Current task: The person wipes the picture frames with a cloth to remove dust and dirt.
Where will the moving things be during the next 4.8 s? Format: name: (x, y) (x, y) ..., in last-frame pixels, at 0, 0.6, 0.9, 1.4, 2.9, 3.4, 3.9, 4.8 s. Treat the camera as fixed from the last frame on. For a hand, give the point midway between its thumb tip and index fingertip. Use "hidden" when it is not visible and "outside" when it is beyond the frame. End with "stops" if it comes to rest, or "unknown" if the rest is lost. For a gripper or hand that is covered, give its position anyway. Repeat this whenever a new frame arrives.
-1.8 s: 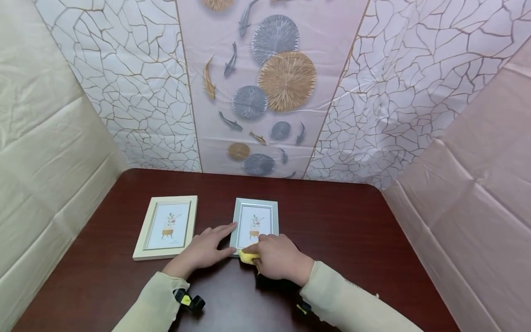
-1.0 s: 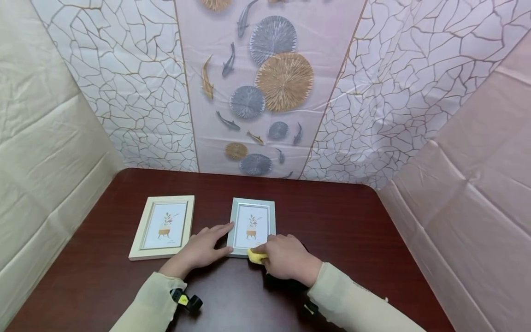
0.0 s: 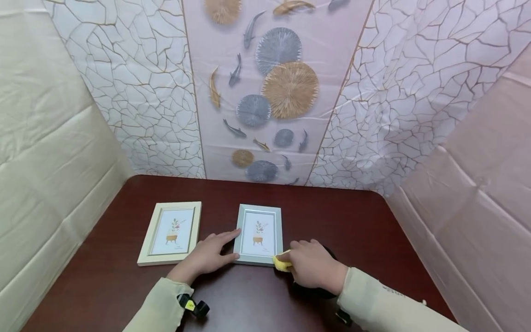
yellow cloth with black trim: (290, 270) (292, 269) (292, 269) (293, 252) (294, 234) (294, 231) (294, 228) (286, 229)
right hand: (288, 263) (290, 261) (291, 261) (293, 245) (288, 228) (288, 224) (287, 219) (285, 215)

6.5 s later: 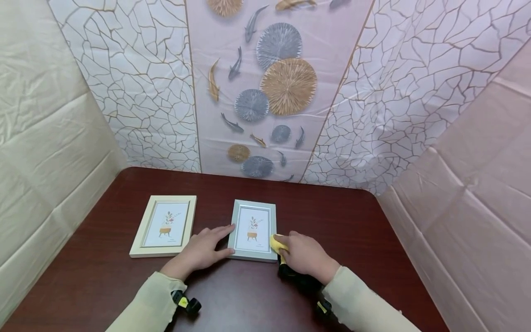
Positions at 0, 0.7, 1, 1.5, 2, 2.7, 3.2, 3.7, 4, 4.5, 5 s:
yellow cloth with black trim: (284, 255) (287, 266) (283, 278) (273, 285) (287, 290) (279, 298) (252, 299) (250, 302) (253, 304) (252, 305) (238, 302)
left hand: (241, 237) (241, 237) (240, 237) (239, 238) (271, 275) (278, 298) (248, 289) (260, 288) (264, 272) (259, 274) (243, 271)
right hand: (283, 243) (285, 254) (279, 263) (268, 273) (280, 267) (293, 288) (271, 292) (267, 289) (273, 282) (281, 274) (288, 250)

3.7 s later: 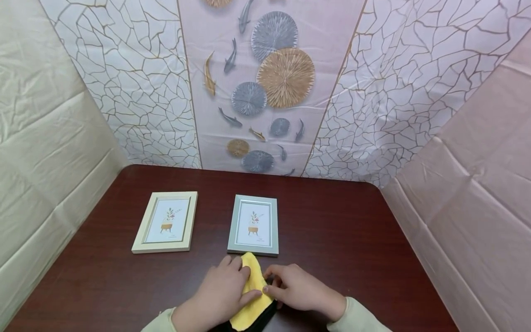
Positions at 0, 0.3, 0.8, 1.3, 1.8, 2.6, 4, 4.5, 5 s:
yellow cloth with black trim: (251, 297) (254, 299) (252, 300) (239, 296) (218, 283) (218, 276) (221, 261) (223, 248) (225, 233)
left hand: (260, 283) (264, 268) (259, 269) (244, 266) (229, 252) (238, 247) (241, 233) (241, 221) (242, 210)
right hand: (267, 284) (273, 277) (281, 269) (288, 245) (279, 227) stops

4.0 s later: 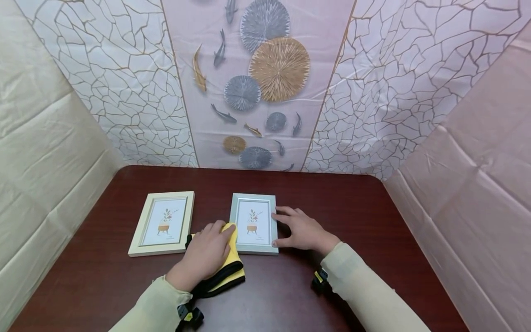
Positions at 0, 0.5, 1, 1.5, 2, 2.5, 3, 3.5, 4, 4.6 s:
yellow cloth with black trim: (219, 262) (220, 248) (223, 233) (225, 227) (224, 227) (221, 237) (217, 256) (212, 273) (208, 285) (208, 289)
left hand: (238, 233) (238, 221) (239, 209) (241, 202) (239, 204) (238, 212) (239, 227) (238, 245) (237, 257) (238, 258)

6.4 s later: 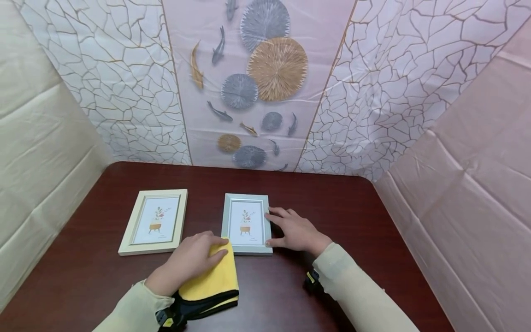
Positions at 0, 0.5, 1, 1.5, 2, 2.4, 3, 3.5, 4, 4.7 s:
yellow cloth with black trim: (209, 279) (209, 298) (228, 305) (228, 305) (225, 300) stops
gray-blue picture frame: (246, 223) (246, 223) (246, 223) (246, 224) (277, 218) (295, 216) (314, 215) (328, 215) (341, 218) (344, 219)
left hand: (233, 246) (237, 263) (258, 278) (252, 273) (246, 271) (234, 262) (200, 228) (151, 215) (140, 222) (148, 231)
right hand: (270, 227) (270, 227) (270, 227) (272, 226) (300, 220) (318, 219) (338, 219) (352, 217) (364, 218) (369, 220)

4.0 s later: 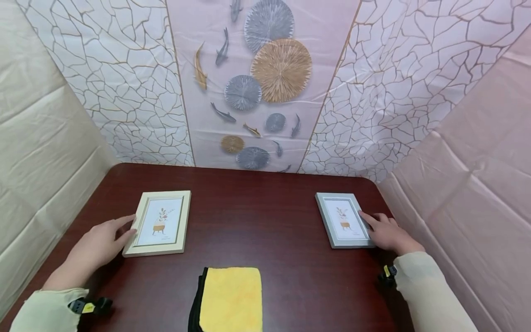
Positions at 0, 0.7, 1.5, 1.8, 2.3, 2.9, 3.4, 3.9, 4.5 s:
yellow cloth with black trim: (229, 301) (229, 301) (229, 301) (229, 301) (234, 303) (288, 282) (287, 280) (287, 281) (293, 284)
cream picture frame: (159, 221) (161, 221) (188, 220) (193, 220) (196, 221) (199, 221) (208, 221) stops
left hand: (143, 223) (151, 232) (180, 229) (186, 229) (190, 229) (193, 229) (204, 230) stops
right hand: (367, 220) (372, 221) (309, 224) (263, 262) (264, 283) (288, 245) (288, 253) (282, 252) (282, 256)

